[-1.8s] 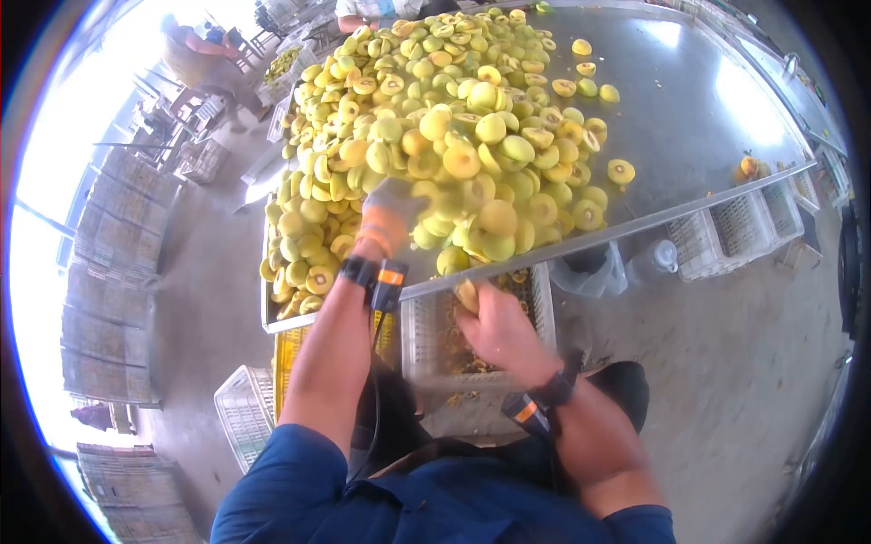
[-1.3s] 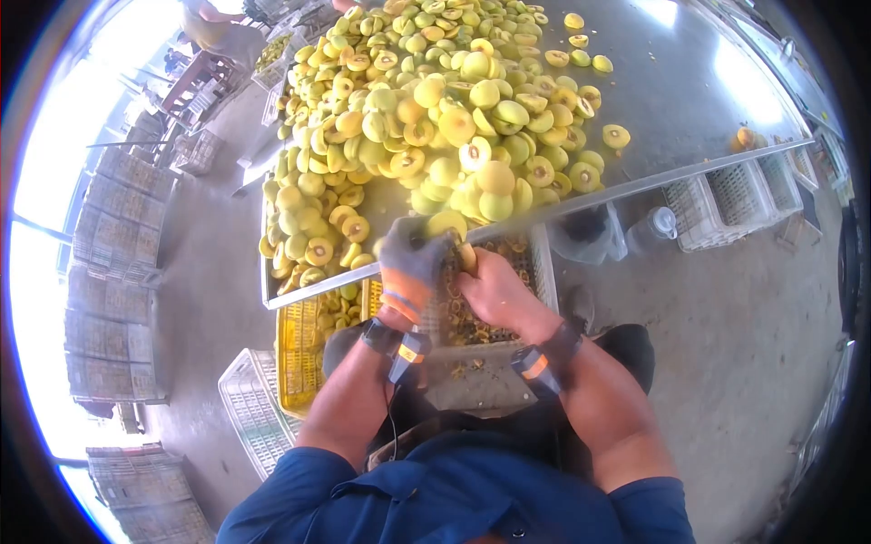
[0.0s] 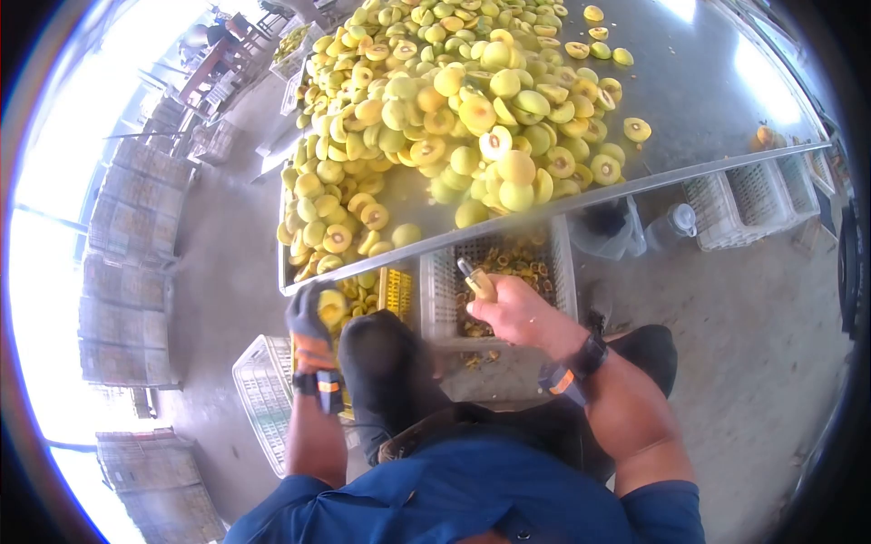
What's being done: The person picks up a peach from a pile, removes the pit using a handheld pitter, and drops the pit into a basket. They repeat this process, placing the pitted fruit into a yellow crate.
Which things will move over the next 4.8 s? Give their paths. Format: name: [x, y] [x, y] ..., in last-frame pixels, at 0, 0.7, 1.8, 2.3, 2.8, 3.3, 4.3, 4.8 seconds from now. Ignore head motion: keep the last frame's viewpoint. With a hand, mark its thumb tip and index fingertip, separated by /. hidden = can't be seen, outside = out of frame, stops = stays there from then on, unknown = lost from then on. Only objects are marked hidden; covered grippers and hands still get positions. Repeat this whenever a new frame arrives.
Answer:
wooden-handled pitter: [478, 282] [489, 245] [480, 251] [469, 271] [472, 313] [501, 256] [501, 245] [484, 257]
yellow-green peach half: hidden [456, 160] [468, 226] [461, 245] [370, 275] hidden hidden hidden
yellow-green peach half: hidden hidden hidden hidden hidden hidden [484, 217] [465, 234]
left hand: [322, 292]/[321, 283] [456, 173]/[457, 152] [467, 238]/[468, 213] [459, 236]/[466, 218] [364, 266]/[367, 250] [459, 208]/[454, 166] [470, 227]/[470, 206] [453, 240]/[452, 224]
right hand: [473, 308]/[476, 308] [482, 265]/[487, 262] [471, 269]/[475, 265] [455, 297]/[463, 304] [465, 336]/[472, 337] [490, 273]/[497, 266] [486, 266]/[487, 272] [471, 280]/[471, 285]

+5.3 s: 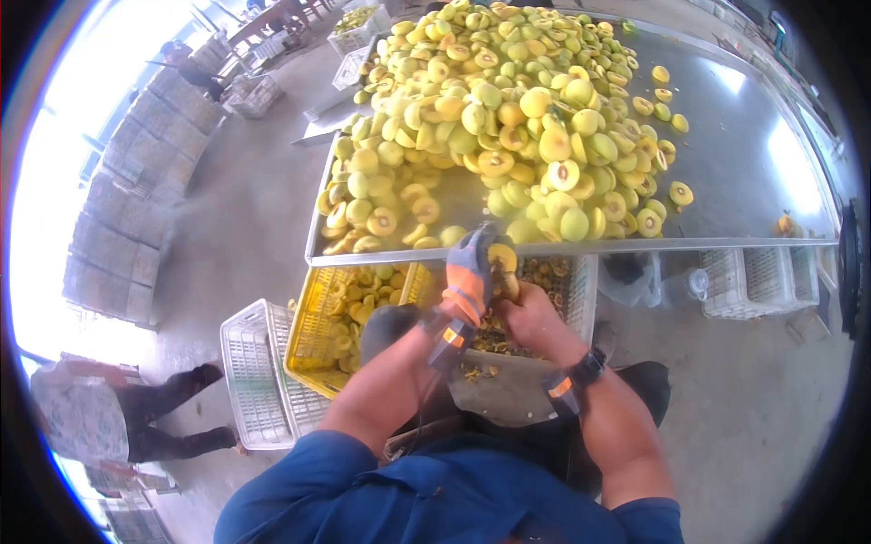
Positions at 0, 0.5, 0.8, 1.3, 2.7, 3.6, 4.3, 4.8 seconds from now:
wooden-handled pitter: [509, 283] [505, 291] [500, 305] [507, 329] [521, 274] [509, 272] [506, 329] [507, 294]
yellow-green peach half: [501, 260] [505, 268] [508, 282] [343, 294] hidden hidden hidden hidden
yellow-green peach half: hidden hidden hidden hidden [507, 243] [505, 245] [417, 260] hidden
left hand: [497, 256]/[496, 231] [500, 257]/[498, 235] [504, 259]/[513, 256] [338, 273]/[340, 271] [495, 246]/[503, 219] [503, 237]/[508, 219] [407, 254]/[418, 236] [480, 183]/[470, 171]
right hand: [502, 306]/[498, 303] [494, 305]/[496, 313] [488, 328]/[499, 333] [501, 348]/[513, 354] [515, 288]/[524, 282] [499, 285]/[502, 285] [500, 346]/[510, 354] [502, 311]/[507, 304]

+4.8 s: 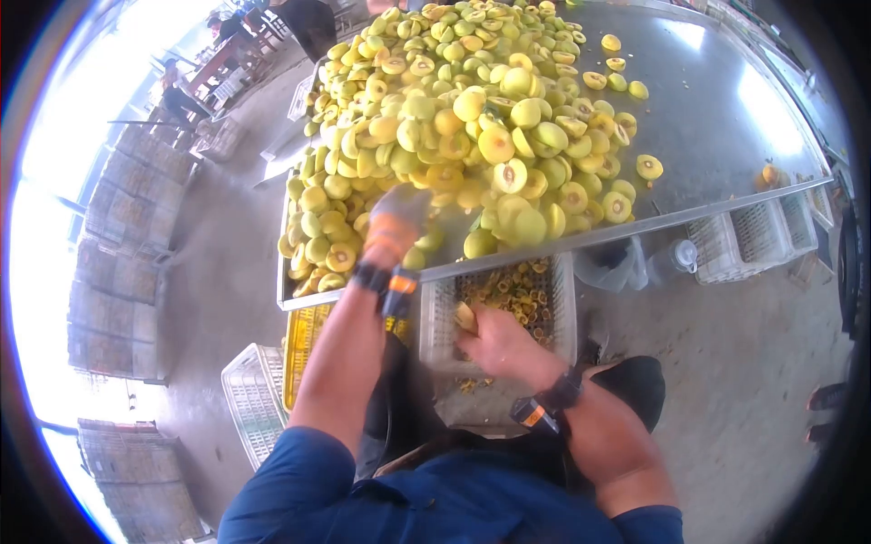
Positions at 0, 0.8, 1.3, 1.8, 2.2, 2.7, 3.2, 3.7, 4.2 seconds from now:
wooden-handled pitter: [464, 316] [482, 288] [475, 291] [476, 290] [469, 301] [472, 308] [468, 311] [475, 315] [470, 331]
yellow-green peach half: hidden hidden [443, 243] [463, 267] [457, 274] [464, 275] [463, 282] [473, 283] [475, 303]
left hand: [424, 202]/[413, 191] [476, 215]/[474, 190] [444, 242]/[433, 222] [460, 271]/[453, 250] [447, 270]/[440, 246] [458, 281]/[454, 253] [446, 264]/[455, 257] [457, 274]/[463, 256] [465, 281]/[474, 271]
right hand: [460, 334]/[467, 324] [481, 307]/[488, 301] [474, 307]/[485, 301] [471, 307]/[480, 305] [460, 325]/[456, 325] [460, 332]/[463, 347] [456, 330]/[456, 326] [464, 330]/[463, 335] [461, 355]/[468, 366]

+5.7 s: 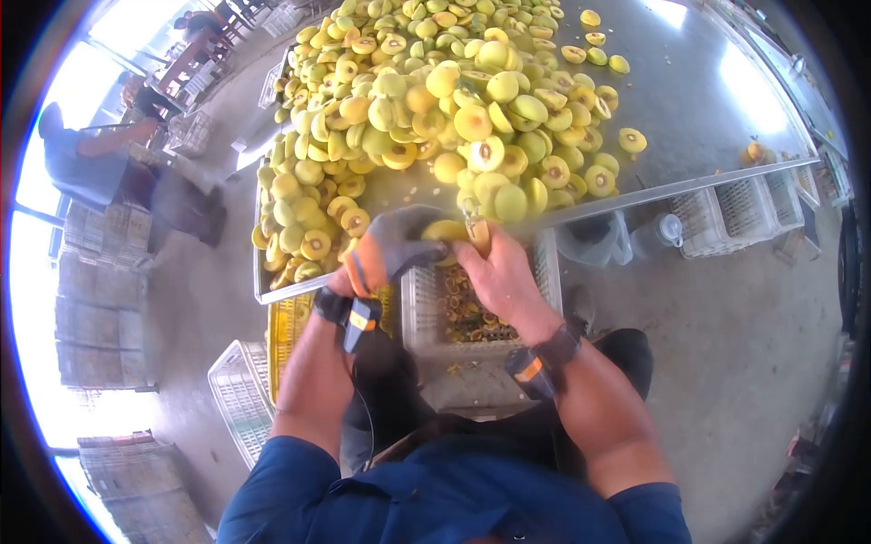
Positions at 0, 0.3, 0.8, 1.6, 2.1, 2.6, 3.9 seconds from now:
wooden-handled pitter: [478, 233] [455, 261] [452, 270] [450, 279] [445, 286] [445, 297] [441, 310]
yellow-green peach half: [444, 234] [432, 253] [431, 254] [439, 258] [436, 263] [443, 270] hidden
left hand: [440, 238]/[441, 214] [437, 244]/[436, 222] [432, 241]/[440, 222] [427, 248]/[428, 231] [430, 247]/[434, 231] [437, 249]/[444, 245] [369, 240]/[356, 219]
right hand: [463, 244]/[466, 241] [441, 267]/[438, 271] [445, 290]/[453, 276] [442, 300]/[443, 295] [433, 308]/[436, 316] [431, 317]/[439, 329] [438, 333]/[447, 325]

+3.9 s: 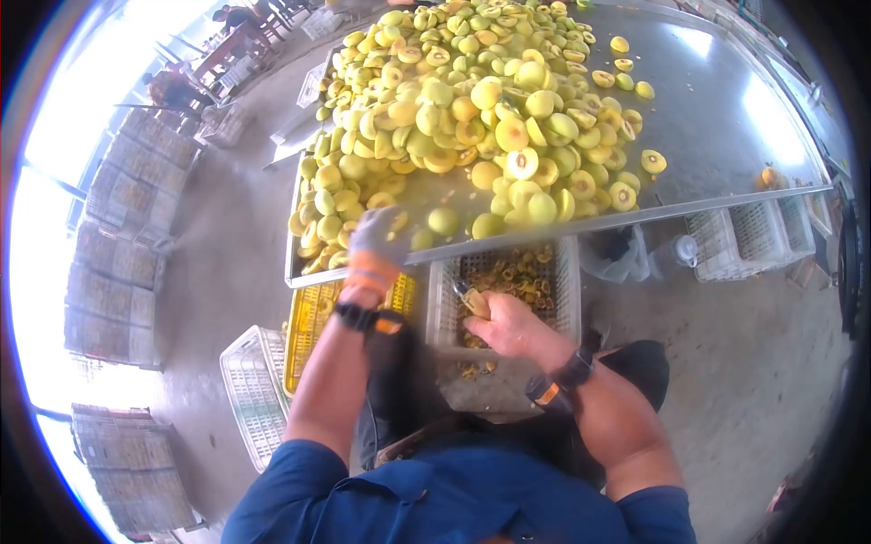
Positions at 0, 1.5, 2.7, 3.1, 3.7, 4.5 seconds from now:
wooden-handled pitter: [472, 301] [489, 285] [490, 288] [506, 269] stops
green peach half: [442, 220] [478, 258] hidden hidden hidden hidden
green peach half: [487, 227] [487, 227] [487, 227] [487, 227] [485, 210] [478, 253]
left hand: [410, 232]/[399, 211] [473, 251]/[472, 227] [463, 231]/[452, 208] [459, 214]/[459, 205] [492, 224]/[483, 204] [473, 248]/[471, 233]
right hand: [468, 321]/[476, 316] [475, 310]/[476, 317] [482, 307]/[482, 305] [498, 290]/[495, 293] [498, 287]/[497, 288] [492, 285]/[495, 274]

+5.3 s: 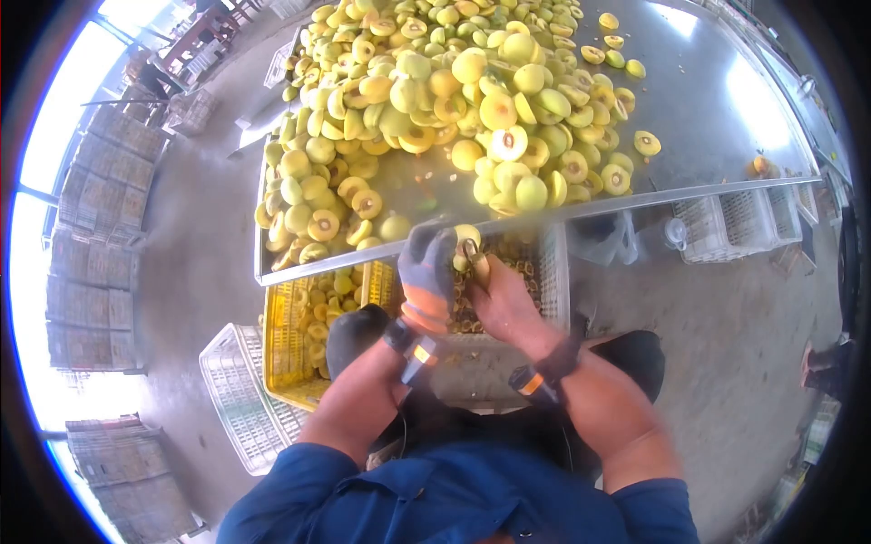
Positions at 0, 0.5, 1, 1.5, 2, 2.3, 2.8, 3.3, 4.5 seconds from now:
wooden-handled pitter: [479, 265] [476, 261] [464, 280] [467, 309] [474, 301] [501, 259] [472, 283] [548, 220] [476, 258]
green peach half: [465, 243] [463, 240] [456, 252] [432, 259] hidden hidden hidden hidden hidden
yellow peach half: hidden hidden hidden hidden hidden [492, 110] [289, 288] hidden hidden
yellow-green peach half: hidden hidden hidden hidden hidden hidden hidden [538, 112] [449, 231]
left hand: [449, 246]/[449, 227] [450, 246]/[449, 229] [458, 252]/[447, 221] [422, 242]/[427, 230] [366, 209]/[351, 184] [489, 117]/[471, 101] [295, 282]/[279, 263] [545, 113]/[522, 97] [443, 214]/[444, 197]
right hand: [470, 285]/[472, 274] [466, 285]/[466, 274] [454, 302]/[459, 308] [457, 336]/[462, 340] [466, 323]/[470, 318] [494, 283]/[497, 278] [468, 301]/[475, 295] [530, 234]/[534, 232] [471, 286]/[461, 274]

